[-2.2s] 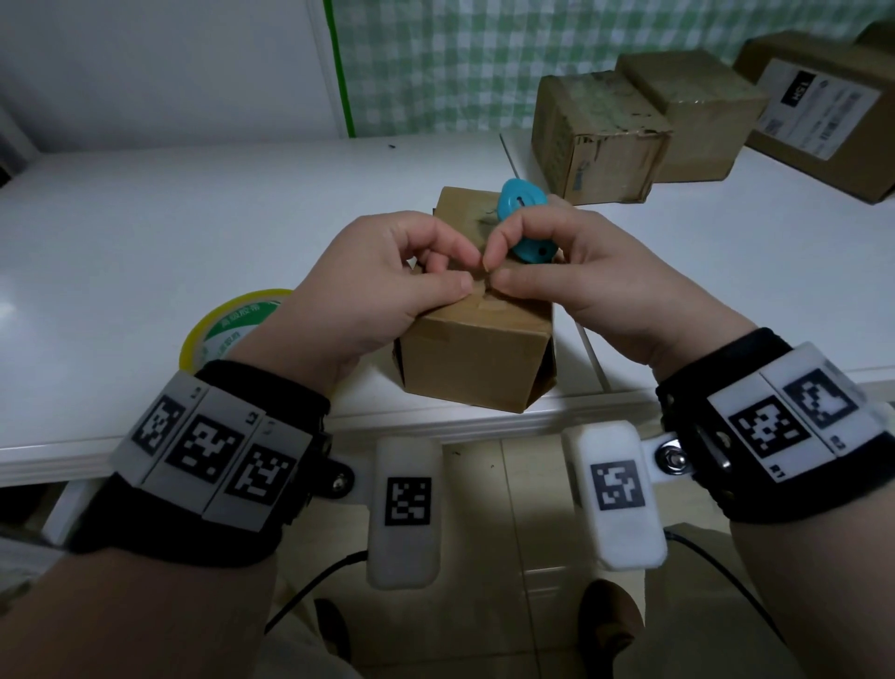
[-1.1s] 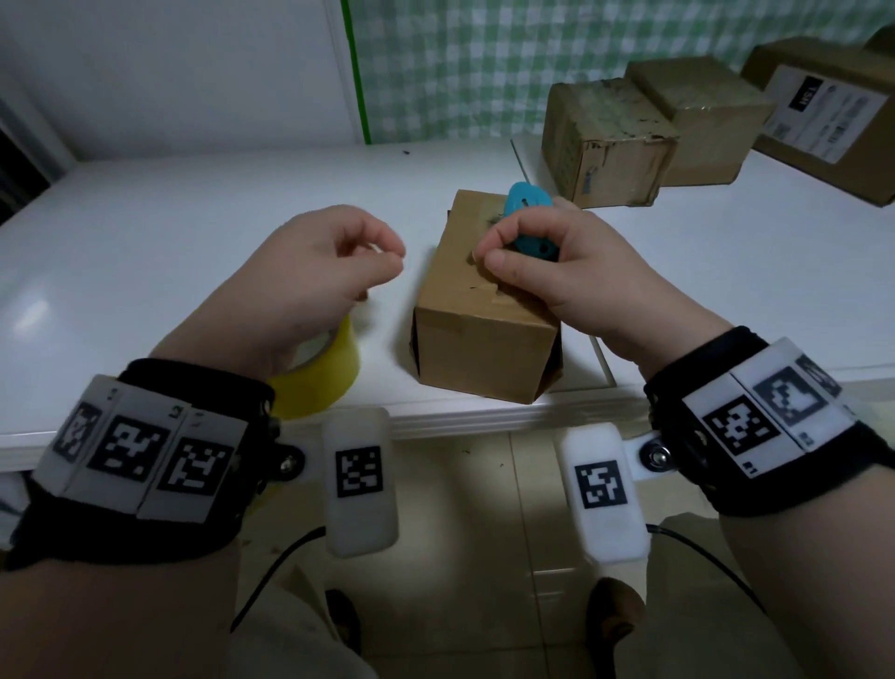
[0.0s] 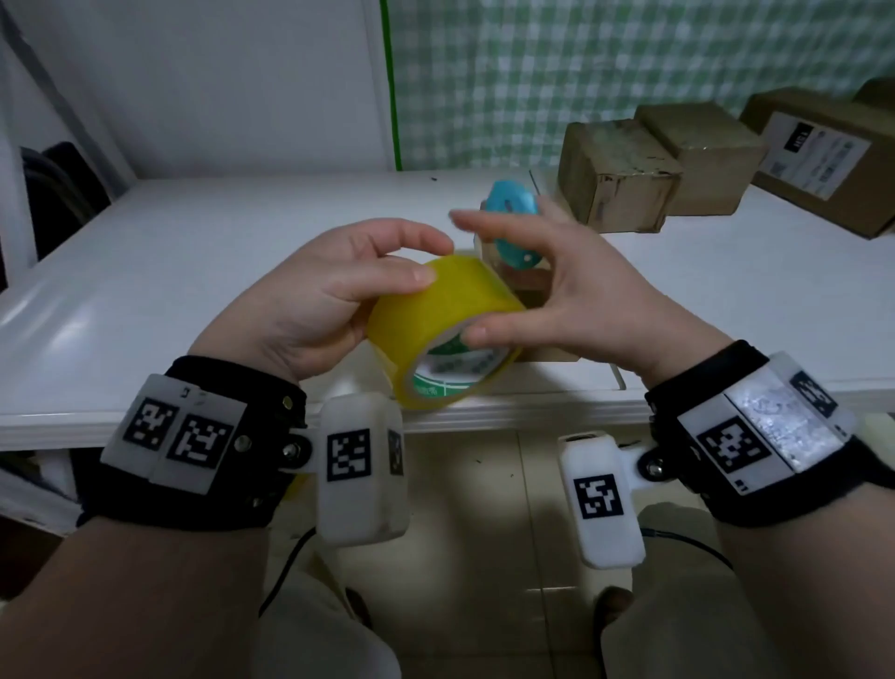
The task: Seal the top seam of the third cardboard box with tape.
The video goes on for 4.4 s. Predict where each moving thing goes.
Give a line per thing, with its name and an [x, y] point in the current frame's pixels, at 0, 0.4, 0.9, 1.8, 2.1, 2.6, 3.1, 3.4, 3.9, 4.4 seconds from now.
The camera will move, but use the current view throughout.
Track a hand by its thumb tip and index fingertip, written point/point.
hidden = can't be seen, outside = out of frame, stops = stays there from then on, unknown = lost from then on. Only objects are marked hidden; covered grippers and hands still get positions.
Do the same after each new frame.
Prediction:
yellow tape roll: [445, 330] [464, 255] [444, 255] [493, 392] [543, 460] [542, 469] [537, 484] [559, 481] [560, 462] [559, 466]
small blue box cutter: [513, 223] [564, 198] [523, 216] [532, 278] [551, 291] [568, 300] [559, 316] [579, 323] [569, 318] [574, 317]
left hand: [430, 278]/[451, 253] [433, 228]/[430, 200] [418, 251]/[409, 172] [450, 391]/[515, 262] [505, 423]/[536, 296] [481, 425]/[506, 290] [477, 447]/[514, 318] [489, 445]/[520, 319] [501, 445]/[535, 322] [500, 448]/[534, 325]
right hand: [454, 332]/[444, 221] [467, 267]/[497, 199] [449, 313]/[456, 244] [437, 443]/[475, 347] [486, 414]/[483, 373] [502, 496]/[497, 377] [528, 390]/[511, 402] [545, 388]/[523, 402] [533, 365]/[530, 389] [549, 394]/[526, 393]

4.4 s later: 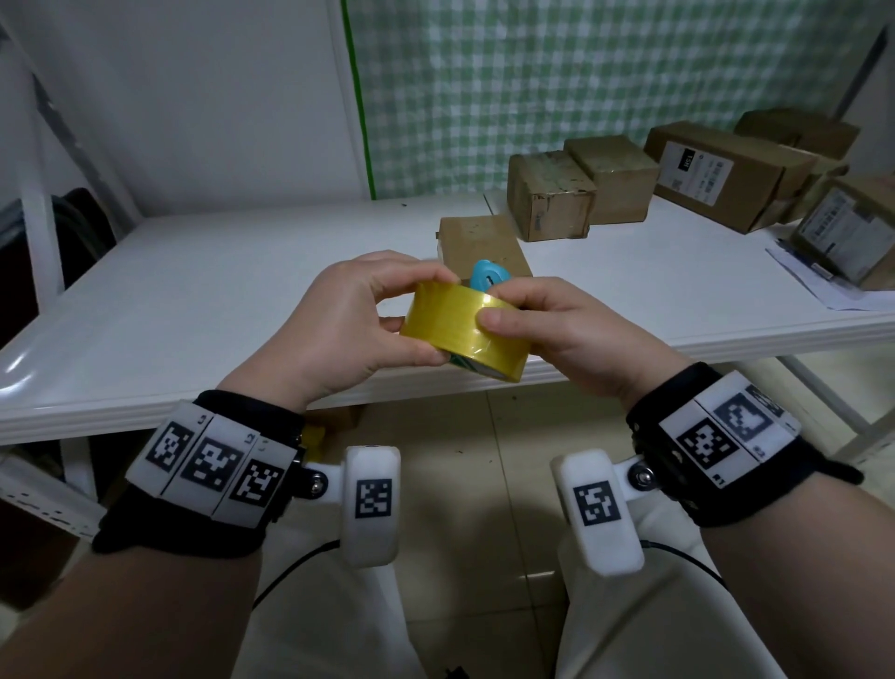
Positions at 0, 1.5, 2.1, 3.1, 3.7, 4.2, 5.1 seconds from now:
yellow tape roll: [466, 329] [449, 283] [478, 305] [473, 293] [502, 296] stops
small blue box cutter: [488, 276] [573, 236] hidden [502, 241] [523, 238] [512, 242] [514, 236]
left hand: [450, 359]/[460, 276] [487, 328]/[445, 290] [507, 339]/[463, 214] [513, 336]/[473, 225] [483, 272]/[495, 231] [526, 314]/[505, 246] [538, 325]/[514, 241]
right hand: [473, 318]/[467, 332] [480, 241]/[510, 251] [489, 241]/[458, 269] [506, 274]/[486, 289] [486, 266]/[493, 290] [487, 254]/[487, 269] [510, 254]/[506, 267]

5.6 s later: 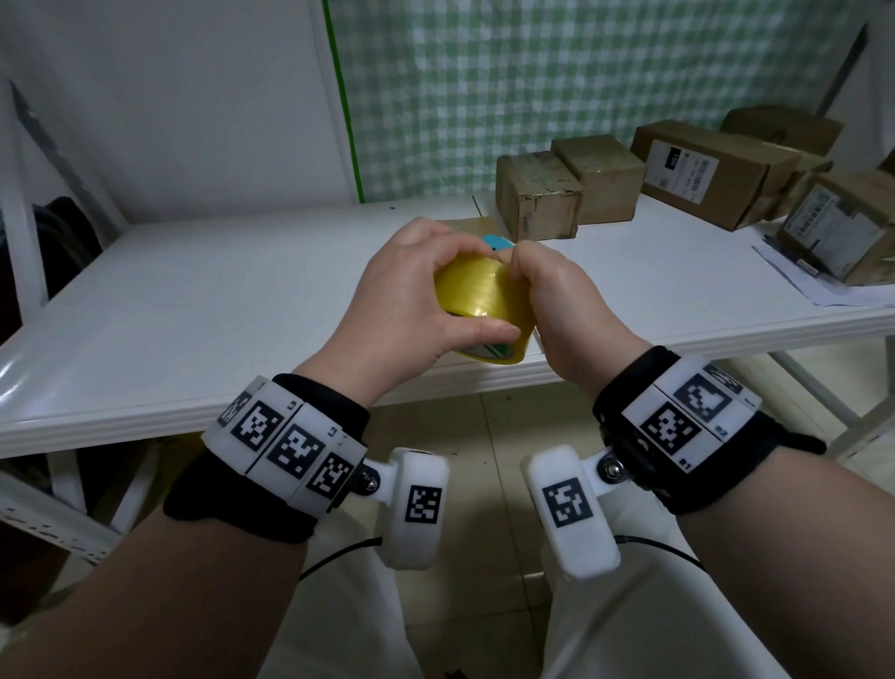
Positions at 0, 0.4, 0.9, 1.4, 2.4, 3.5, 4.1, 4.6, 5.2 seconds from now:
yellow tape roll: [484, 305] [479, 293] [491, 291] [492, 305] [504, 286] [507, 295] [530, 339] [521, 330] [501, 364]
small blue box cutter: [496, 244] [502, 238] [511, 228] [511, 239] [531, 226] hidden hidden hidden hidden
left hand: [519, 333]/[495, 249] [486, 294]/[471, 222] [461, 255]/[470, 245] [460, 260]/[472, 252] [472, 246]/[472, 242] [463, 240]/[456, 260] [457, 235]/[452, 252] [484, 219]/[472, 227] [488, 225]/[481, 233]
right hand: [502, 274]/[482, 289] [485, 275]/[477, 283] [475, 268]/[469, 280] [477, 291]/[479, 299] [491, 261]/[494, 275] [504, 274]/[510, 297] [497, 289]/[515, 316] [507, 265]/[505, 293] [489, 300]/[495, 323]

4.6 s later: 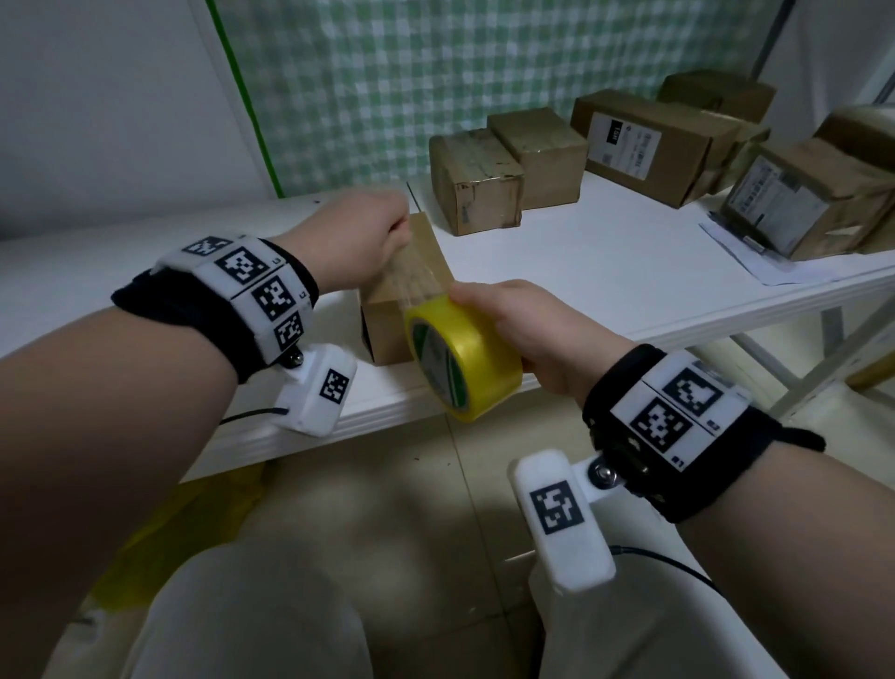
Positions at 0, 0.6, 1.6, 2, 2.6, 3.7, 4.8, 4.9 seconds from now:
yellow tape roll: [463, 356] [444, 392] [460, 408] [435, 411] [408, 426] [379, 443] [348, 440] [344, 441]
small blue box cutter: hidden hidden hidden hidden [434, 317] [442, 339] [419, 332] [417, 332]
left hand: [409, 223]/[397, 234] [418, 226]/[412, 236] [398, 337]/[413, 255] [417, 336]/[421, 364] [405, 360]/[412, 361] [393, 373]/[393, 372] [362, 370]/[368, 348] [358, 366]/[348, 325]
right hand: [439, 283]/[441, 311] [424, 322]/[434, 344] [439, 333]/[444, 356] [410, 340]/[403, 366] [428, 317]/[420, 310] [438, 351]/[443, 348] [376, 365]/[378, 347] [375, 364]/[377, 347]

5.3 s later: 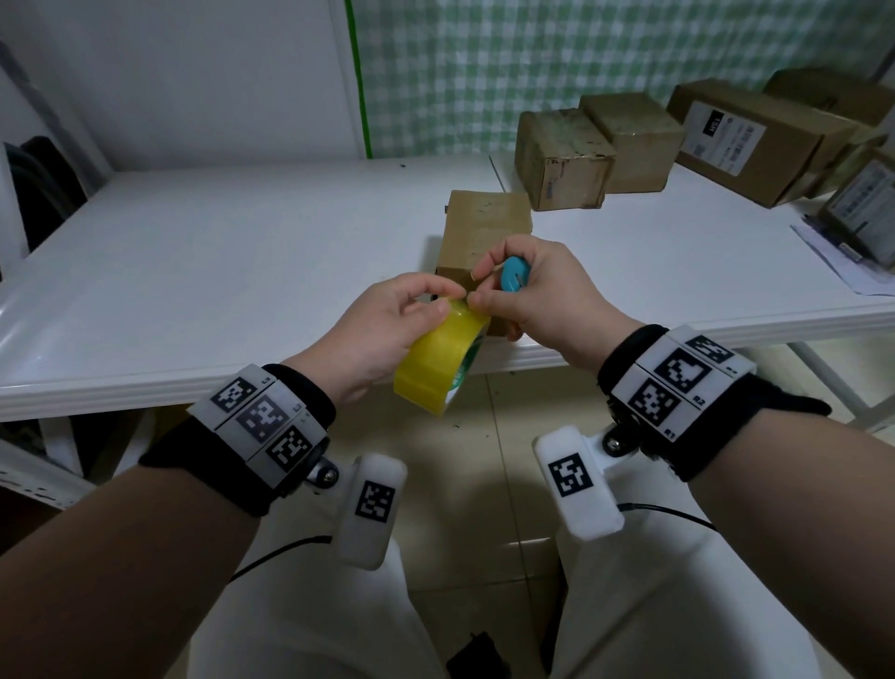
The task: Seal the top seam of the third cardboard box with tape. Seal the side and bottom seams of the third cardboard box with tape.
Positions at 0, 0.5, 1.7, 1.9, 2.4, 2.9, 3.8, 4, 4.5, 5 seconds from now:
small brown cardboard box: [482, 248] [482, 248] [499, 264] [500, 264] [500, 259] [514, 259] [506, 260] [505, 256] [507, 265] [507, 265]
yellow tape roll: [441, 356] [371, 290] [343, 287] [339, 286] [339, 286] [339, 286] [341, 295] [351, 252] [448, 196] [502, 186]
small blue box cutter: [513, 274] [563, 240] [569, 252] [568, 252] [568, 252] hidden hidden hidden [528, 219] [573, 169]
left hand: [451, 298]/[468, 291] [374, 244]/[378, 224] [522, 259]/[518, 222] [524, 272]/[517, 229] [538, 291]/[524, 230] [498, 221]/[483, 201] [355, 311]/[343, 301] [367, 250]/[356, 244] [443, 151]/[452, 120] [464, 122]/[455, 120]
right hand: [466, 298]/[477, 278] [518, 233]/[519, 225] [538, 241]/[523, 233] [538, 241]/[523, 235] [537, 242]/[524, 235] [527, 243]/[544, 212] [550, 267]/[532, 237] [558, 266]/[518, 228] [459, 240]/[459, 223] [515, 164]/[527, 186]

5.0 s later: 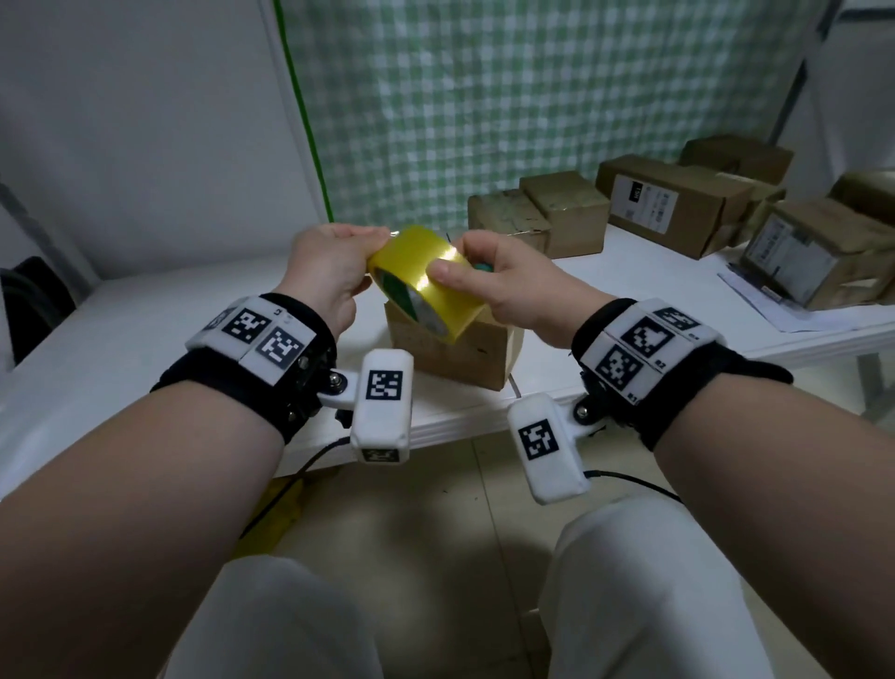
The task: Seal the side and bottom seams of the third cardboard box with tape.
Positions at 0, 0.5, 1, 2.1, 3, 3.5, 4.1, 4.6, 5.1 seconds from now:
yellow tape roll: [428, 281] [498, 269] [485, 275] [483, 273] [476, 282] [474, 283] [476, 282] [481, 276] [565, 292]
left hand: [393, 230]/[383, 232] [400, 242]/[403, 237] [383, 283]/[382, 281] [358, 302]/[356, 304] [373, 348]/[384, 346] [413, 333]/[427, 340] [433, 329]/[397, 287] [481, 319]/[447, 302] [473, 326]/[440, 299]
right hand: [431, 267]/[445, 282] [458, 207]/[508, 235] [448, 269]/[452, 223] [487, 232]/[446, 212] [463, 248]/[435, 244] [461, 248]/[433, 239] [468, 245]/[441, 233] [503, 264]/[485, 224] [585, 261]/[541, 232]

